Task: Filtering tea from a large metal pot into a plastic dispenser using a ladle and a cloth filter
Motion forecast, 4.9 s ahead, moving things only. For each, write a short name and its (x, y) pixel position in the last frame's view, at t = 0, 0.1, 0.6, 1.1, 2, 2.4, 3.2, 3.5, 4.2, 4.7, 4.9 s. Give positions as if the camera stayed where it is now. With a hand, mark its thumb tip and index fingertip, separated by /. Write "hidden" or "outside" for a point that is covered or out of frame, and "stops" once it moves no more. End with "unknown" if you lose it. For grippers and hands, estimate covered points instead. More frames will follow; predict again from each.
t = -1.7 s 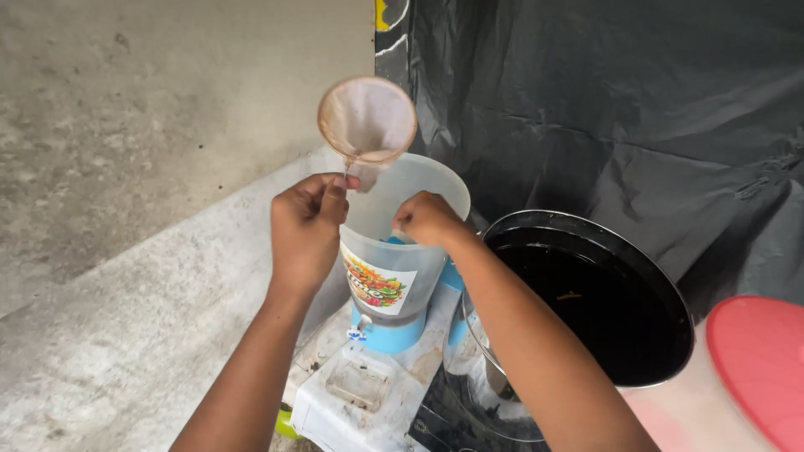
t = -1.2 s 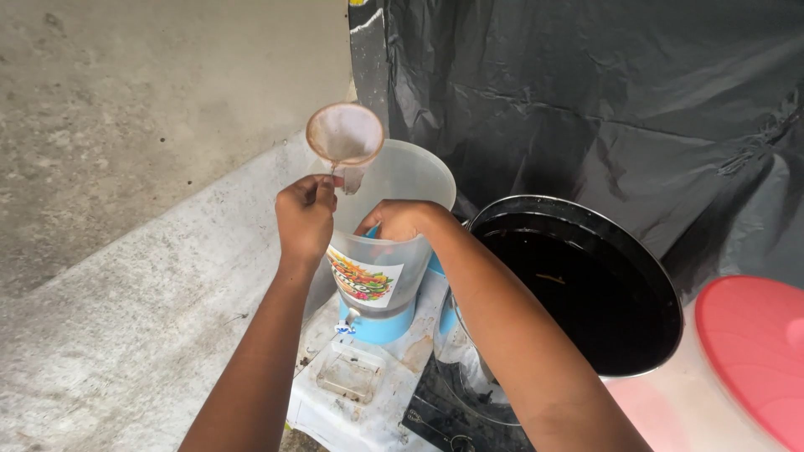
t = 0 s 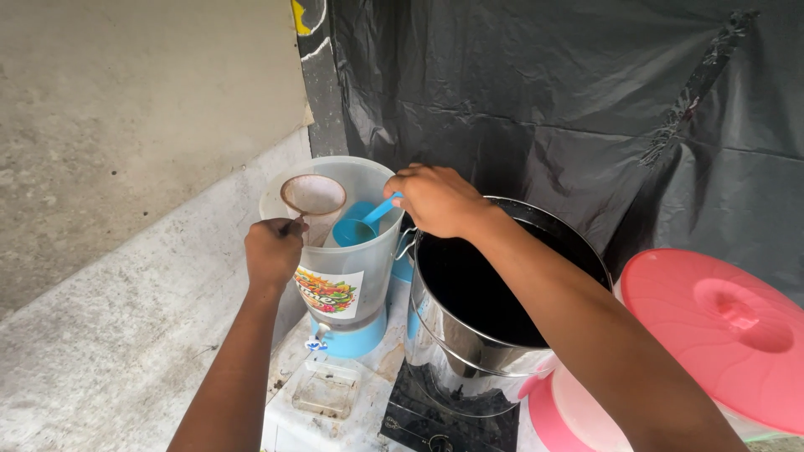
cloth filter with wire handle: (314, 202) (313, 201) (316, 199) (307, 180) (316, 188) (305, 196) (321, 194) (338, 209) (341, 203) stops
blue plastic ladle: (368, 220) (367, 217) (375, 187) (405, 173) (443, 181) (423, 210) (517, 207) (510, 246) (504, 259) (505, 244) (508, 235)
right hand: (396, 199)/(393, 199) (395, 205)/(401, 207) (430, 188)/(422, 183) (502, 166)/(489, 157) (541, 199)/(526, 185) (533, 233)/(506, 211) (654, 196)/(645, 196) (635, 217)/(628, 221) (609, 242)/(622, 256) (617, 236)/(601, 227) (622, 224)/(610, 218)

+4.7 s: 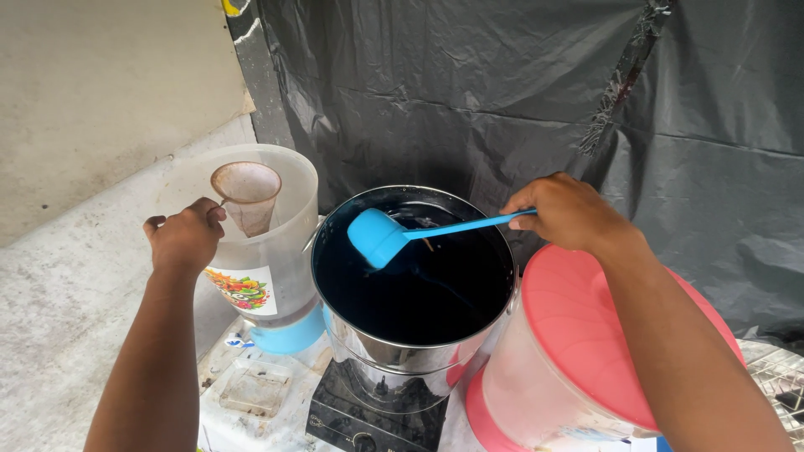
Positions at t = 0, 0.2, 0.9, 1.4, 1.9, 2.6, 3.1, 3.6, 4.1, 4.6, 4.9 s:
blue plastic ladle: (407, 235) (402, 225) (410, 252) (414, 264) (419, 255) (411, 231) (407, 253) (416, 253) (424, 236) (438, 199) (427, 176)
right hand: (517, 224)/(505, 216) (515, 212)/(506, 206) (522, 231)/(511, 223) (506, 240)/(503, 236) (508, 248)/(511, 248) (502, 234)/(498, 225) (500, 248)/(490, 241) (499, 241)/(518, 251) (506, 221)/(540, 238) (521, 177)/(561, 204) (523, 146)/(568, 175)

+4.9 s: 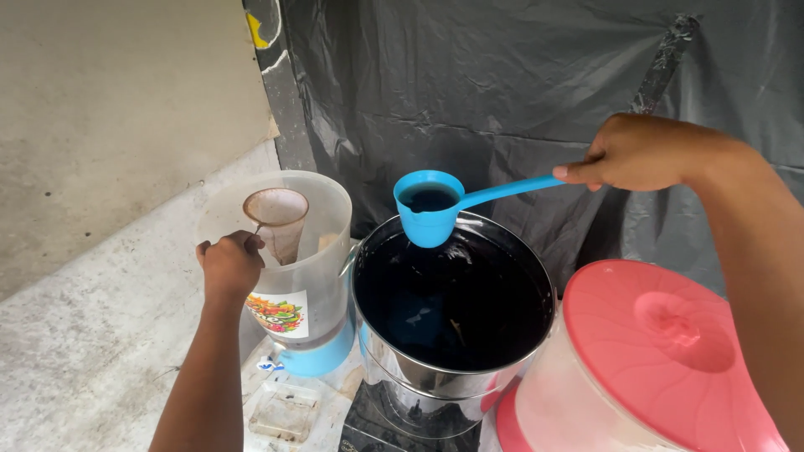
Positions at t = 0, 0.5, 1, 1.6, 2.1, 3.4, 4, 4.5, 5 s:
blue plastic ladle: (462, 202) (429, 194) (334, 158) (311, 156) (310, 169) (306, 171) (304, 173) (298, 171) (296, 174)
left hand: (244, 253)/(263, 250) (252, 244)/(268, 248) (262, 244)/(264, 249) (258, 245)/(259, 254) stops
right hand: (559, 173)/(603, 200) (514, 166)/(552, 190) (401, 136)/(431, 152) (369, 142)/(398, 143) (364, 167)/(393, 172) (359, 185)/(386, 181) (362, 188)/(385, 176) stops

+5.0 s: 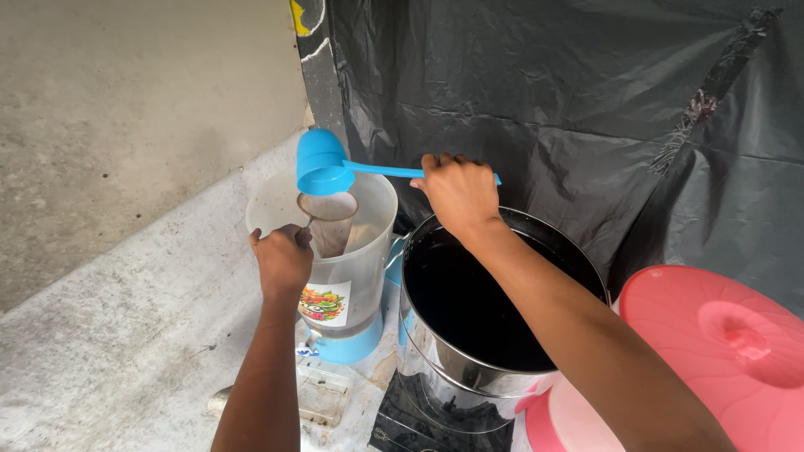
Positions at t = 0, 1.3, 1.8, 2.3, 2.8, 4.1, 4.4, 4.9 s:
blue plastic ladle: (350, 166) (508, 265) (511, 274) (517, 291) (513, 293) (507, 248) (504, 247) (501, 252)
right hand: (417, 182)/(436, 171) (632, 255)/(648, 269) (626, 276)/(650, 279) (625, 289)/(655, 291) (609, 287)/(629, 291) (599, 259)/(613, 254) (599, 267)/(607, 252) (634, 288)/(632, 273)

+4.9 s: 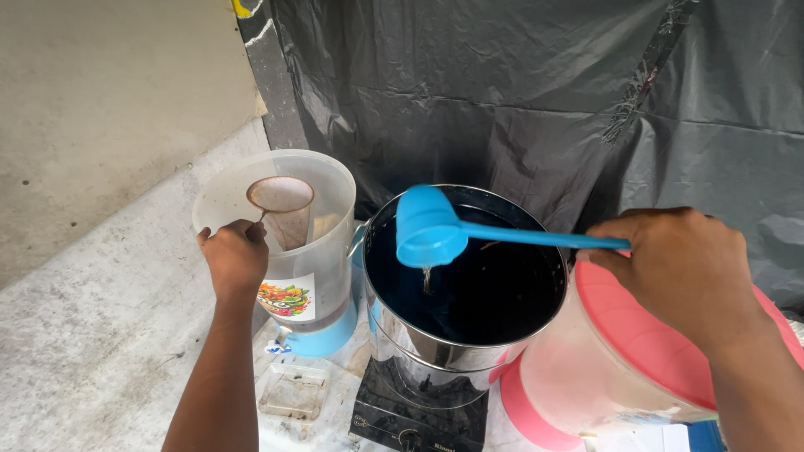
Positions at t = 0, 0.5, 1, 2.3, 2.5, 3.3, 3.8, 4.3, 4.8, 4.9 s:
blue plastic ladle: (464, 230) (471, 237) (471, 274) (466, 260) (460, 262) (434, 176) (323, 131) (317, 143) (316, 148) (313, 150)
right hand: (591, 255)/(590, 240) (593, 269)/(603, 256) (600, 288)/(600, 279) (554, 256)/(568, 269) (560, 251)/(574, 267) (537, 155)/(560, 182) (397, 130)/(414, 143) (385, 148)/(402, 151) (381, 161)/(397, 157) (378, 165)/(394, 159)

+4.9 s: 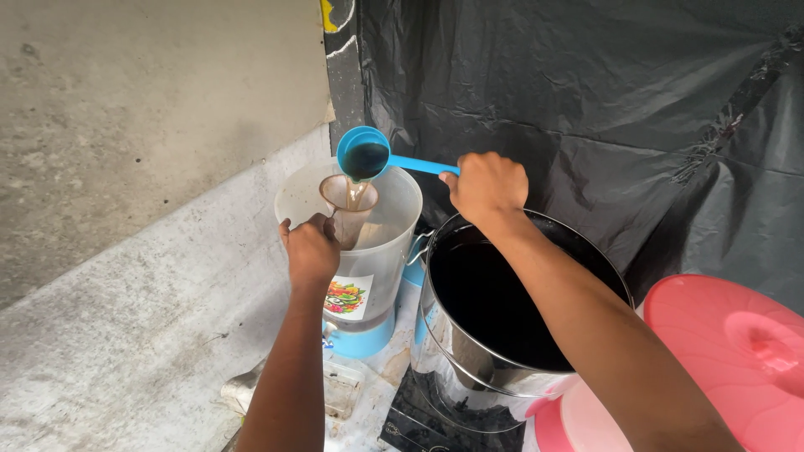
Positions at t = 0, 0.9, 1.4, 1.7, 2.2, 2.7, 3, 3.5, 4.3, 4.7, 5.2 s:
blue plastic ladle: (391, 159) (387, 161) (381, 158) (377, 160) (406, 142) (513, 192) (535, 222) (526, 236) (530, 252) (540, 265) (541, 248)
right hand: (450, 180)/(465, 176) (450, 186)/(464, 175) (448, 186)/(462, 177) (448, 185)/(460, 180) (488, 179)/(496, 175) (645, 214)/(639, 226) (667, 248)/(644, 236) (653, 267)/(622, 251) (636, 277)/(616, 269) (648, 278)/(636, 290) (639, 261)/(652, 286)

